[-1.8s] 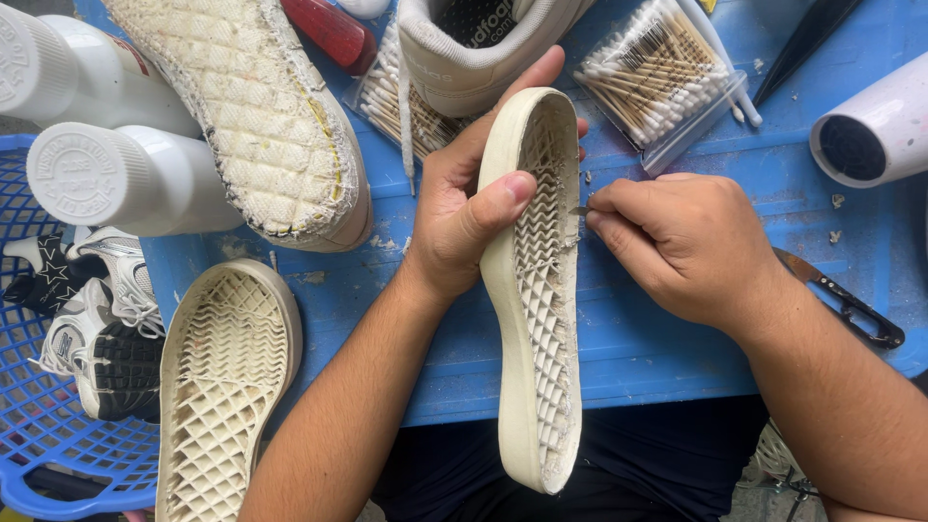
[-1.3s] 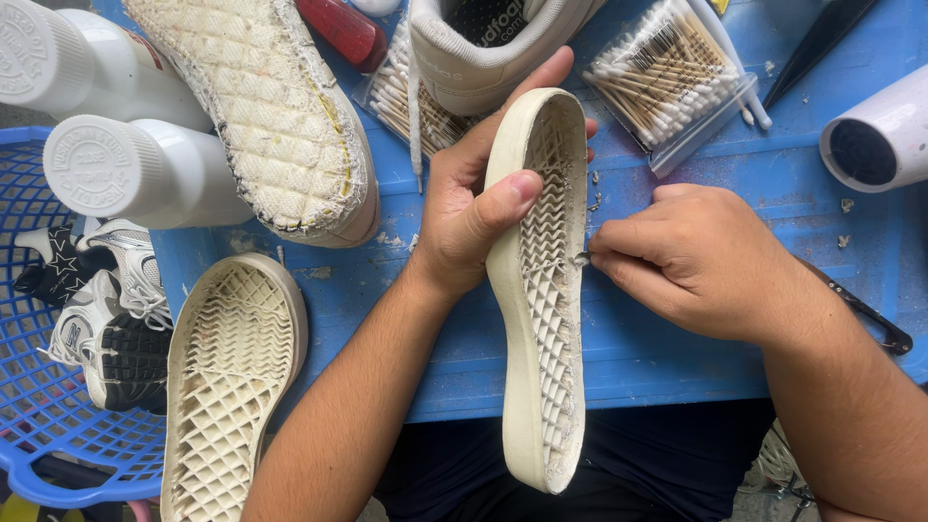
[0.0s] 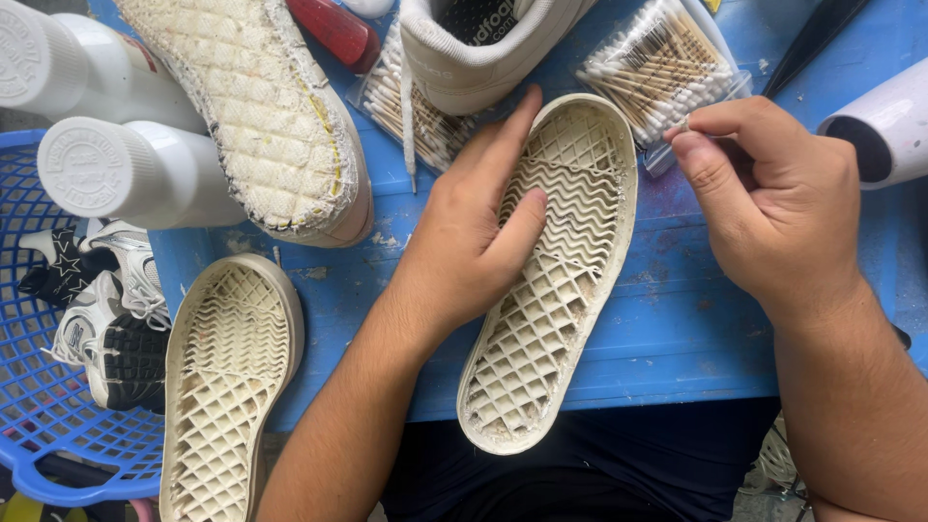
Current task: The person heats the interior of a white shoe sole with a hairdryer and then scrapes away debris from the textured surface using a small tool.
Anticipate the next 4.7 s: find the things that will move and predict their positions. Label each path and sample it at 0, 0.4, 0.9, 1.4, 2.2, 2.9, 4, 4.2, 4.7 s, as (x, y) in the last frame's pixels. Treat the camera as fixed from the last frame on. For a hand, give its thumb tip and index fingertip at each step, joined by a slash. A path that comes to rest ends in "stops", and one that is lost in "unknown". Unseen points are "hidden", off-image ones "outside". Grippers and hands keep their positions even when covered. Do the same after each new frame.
cream rubber shoe sole: (552, 273) (541, 273) (541, 275) (541, 275) (555, 267) (549, 247) (529, 275) stops
small blade with yellow grip: (684, 126) (747, 128) hidden hidden (770, 204) (769, 113) (709, 103) stops
pink and white hairdryer: (892, 128) (892, 128) (892, 128) (892, 128) (892, 128) (892, 128) (862, 131) (786, 177) (746, 187)
left hand: (536, 196)/(523, 87) (488, 331)/(476, 292) (552, 403)/(550, 378) (627, 457)/(614, 436) (502, 442)/(486, 433) (530, 229)/(551, 33) (534, 232)/(542, 76) (528, 231)/(544, 78) (522, 222)/(547, 83)
right hand: (681, 140)/(682, 137) (687, 149)/(699, 134) (642, 176)/(652, 166) (635, 184)/(645, 161) (645, 178)/(647, 146) (691, 153)/(766, 13) (885, 261)/outside (801, 259)/(902, 202) (741, 238)/(853, 228)

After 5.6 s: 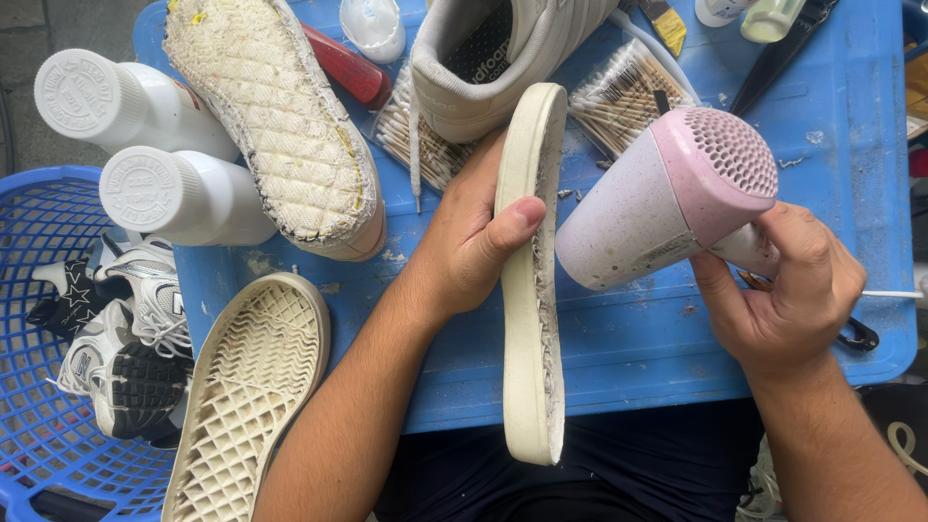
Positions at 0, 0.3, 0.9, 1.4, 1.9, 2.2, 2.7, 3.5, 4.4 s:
pink and white hairdryer: (667, 199) (664, 210) (665, 223) (668, 232) (701, 240) (696, 230) (650, 237) (644, 250) (650, 231)
left hand: (534, 209)/(542, 121) (534, 208)/(546, 128) (527, 209)/(540, 132) (514, 194)/(533, 142) (502, 179)/(528, 133) (503, 175)/(532, 138) stops
right hand: (684, 239)/(753, 205) (679, 241)/(741, 215) (678, 247)/(740, 210) (681, 246)/(741, 216) (701, 242)/(794, 237) (690, 241)/(787, 232) (662, 256)/(737, 225) (657, 265)/(729, 229) (668, 248)/(738, 218)

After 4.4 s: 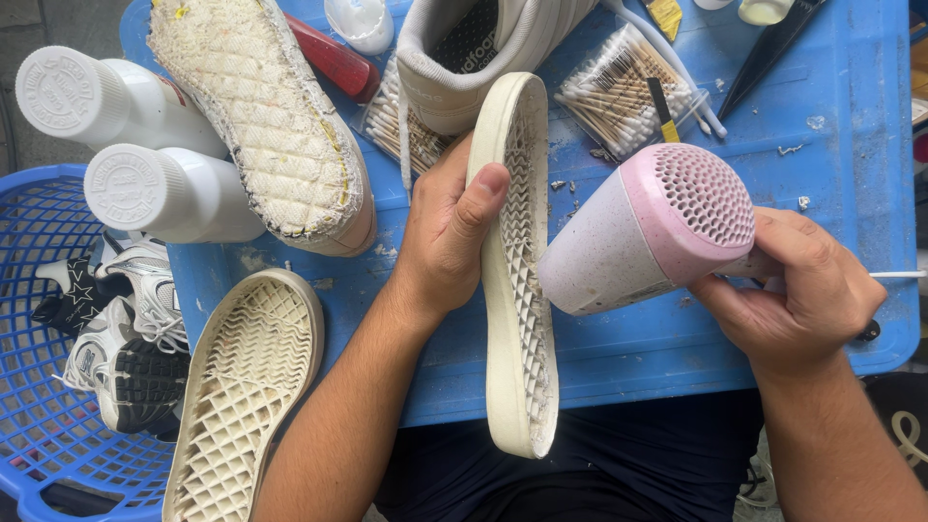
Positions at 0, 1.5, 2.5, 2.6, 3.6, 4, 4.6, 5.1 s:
pink and white hairdryer: (647, 229) (651, 248) (641, 252) (674, 252) (717, 257) (652, 263) (658, 265) outside
left hand: (492, 174)/(522, 129) (494, 176)/(523, 136) (494, 176)/(523, 135) (492, 174)/(522, 136) (499, 171)/(521, 163) (508, 178)/(512, 132) (489, 185)/(510, 125) (490, 199)/(515, 113)
right hand: (667, 245)/(740, 215) (670, 247)/(740, 232) (676, 250)/(744, 232) (698, 239)/(783, 234) (725, 234)/(820, 236) (680, 248)/(750, 238) (711, 271)/(751, 223) (900, 215)/outside

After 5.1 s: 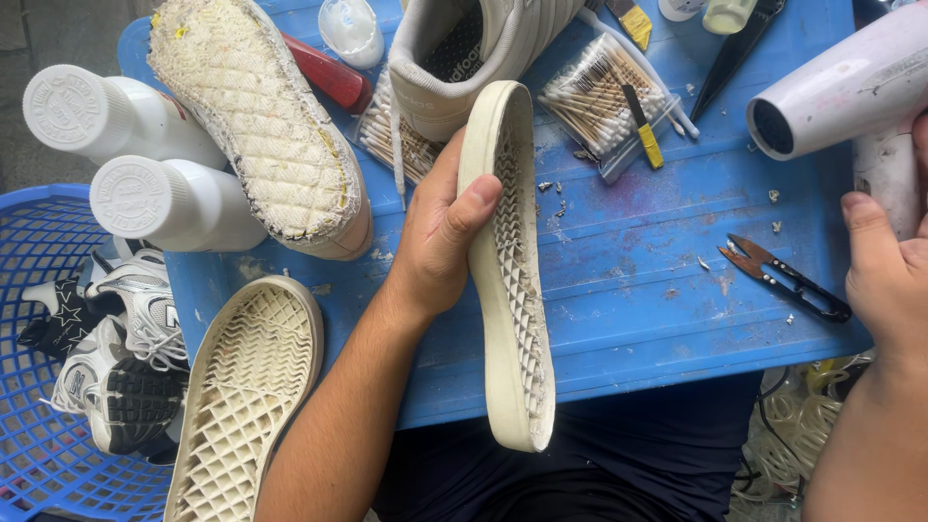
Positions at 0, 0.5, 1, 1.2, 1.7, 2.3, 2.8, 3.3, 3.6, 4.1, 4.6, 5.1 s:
cream rubber shoe sole: (506, 267) (508, 268) (489, 224) (506, 216) stops
small blade with yellow grip: (642, 126) (642, 126) (596, 210) (583, 236) (554, 243) (560, 248) (560, 260) (557, 279) (557, 260) (557, 284) (558, 250) (551, 257)
pink and white hairdryer: (858, 87) (766, 93) stops
left hand: (488, 188)/(504, 118) (509, 225)/(507, 119) (468, 215)/(509, 128) (523, 248)/(529, 143) (532, 237)/(529, 166) (529, 232)/(530, 163) (524, 231)/(527, 158) (525, 233)/(529, 162) (524, 234)/(528, 161) (523, 235)/(529, 164) (528, 231)/(530, 163) (531, 226)/(533, 166)
right hand: (851, 199)/(914, 131) (699, 173)/(721, 141) (610, 220)/(607, 202) (592, 240)/(577, 228) (565, 253)/(564, 238) (575, 262)/(566, 248) (575, 268)/(566, 255) (576, 285)/(564, 270) (573, 273)/(564, 259) (577, 288)/(564, 274) (572, 266)/(562, 242) (580, 259)/(562, 245)

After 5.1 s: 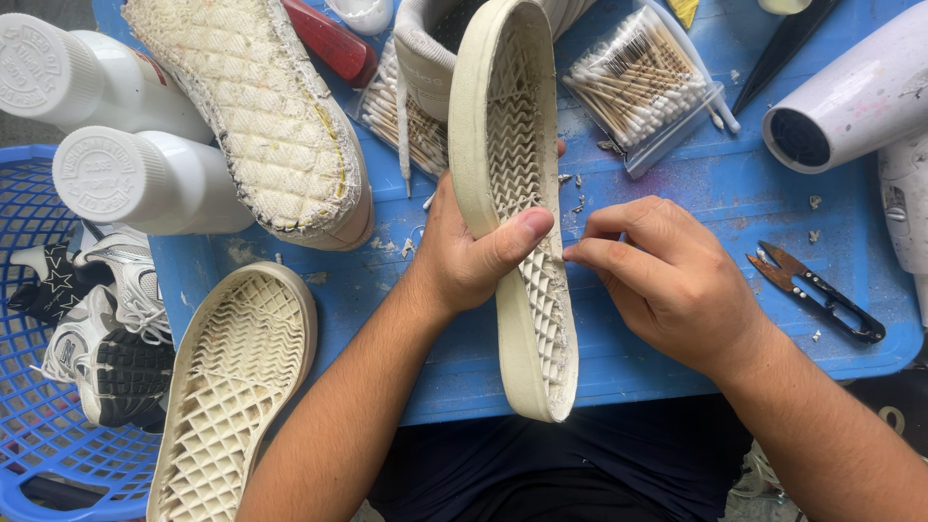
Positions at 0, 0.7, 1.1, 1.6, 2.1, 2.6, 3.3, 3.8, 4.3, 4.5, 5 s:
small blade with yellow grip: (563, 260) (563, 275) (564, 283) (566, 286) (568, 295) (567, 289) (570, 291) (573, 295) (576, 276) stops
right hand: (594, 261)/(576, 246) (596, 271)/(580, 261) (597, 279)/(578, 269) (599, 278)/(580, 269) (599, 283)/(583, 274) (594, 282)/(582, 274) (595, 282)/(586, 273) (599, 287)/(586, 276) (595, 282)/(584, 267) (600, 289)/(584, 275) (606, 287)/(592, 279)

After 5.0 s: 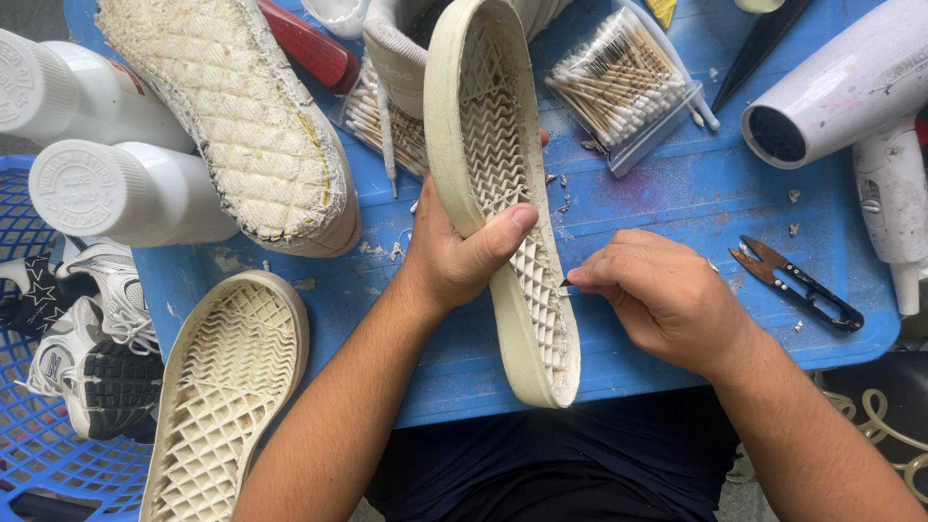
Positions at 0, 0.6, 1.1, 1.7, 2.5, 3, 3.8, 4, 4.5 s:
cream rubber shoe sole: (502, 203) (505, 202) (505, 200) (505, 204) (506, 212) (496, 265) stops
small blade with yellow grip: (568, 283) (565, 293) (567, 296) (593, 279) (636, 296) (611, 200) (582, 144) (579, 151) (579, 154)
left hand: (529, 221)/(528, 140) (533, 219)/(533, 138) (534, 218)/(533, 139) (531, 223)/(533, 140) (512, 218)/(532, 148) (526, 256)/(530, 131) (542, 252)/(551, 139) (538, 254)/(552, 142) (541, 253)/(553, 153)
right hand: (595, 287)/(581, 280) (598, 295)/(578, 286) (594, 301)/(580, 296) (597, 300)/(583, 269) (626, 295)/(630, 285) (620, 215)/(604, 189) (589, 143)/(591, 136) (585, 157)/(589, 143) (584, 161)/(588, 150)

